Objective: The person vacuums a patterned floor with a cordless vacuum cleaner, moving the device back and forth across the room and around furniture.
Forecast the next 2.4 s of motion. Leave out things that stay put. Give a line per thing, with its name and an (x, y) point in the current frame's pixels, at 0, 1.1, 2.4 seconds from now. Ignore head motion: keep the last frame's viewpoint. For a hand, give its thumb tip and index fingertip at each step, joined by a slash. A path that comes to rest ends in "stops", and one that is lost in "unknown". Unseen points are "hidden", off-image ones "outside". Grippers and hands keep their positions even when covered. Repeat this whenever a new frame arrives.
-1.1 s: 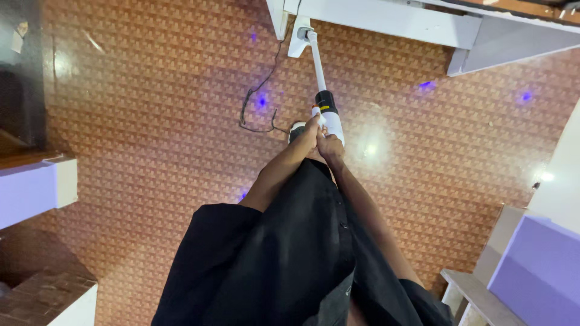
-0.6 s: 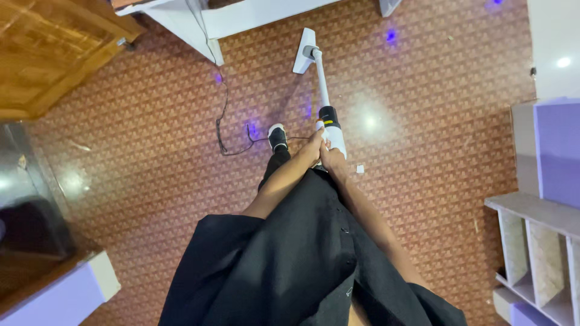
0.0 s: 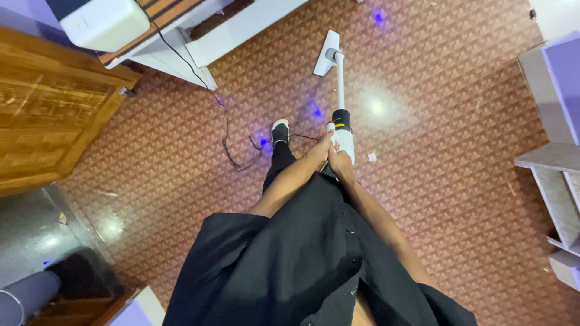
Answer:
white and black stick vacuum cleaner: (341, 116) (284, 79) (315, 90)
left hand: (336, 122)/(340, 133) (282, 88)/(286, 100) (304, 95)/(303, 108)
right hand: (329, 143)/(337, 157) (274, 104)/(286, 123) (292, 112)/(294, 132)

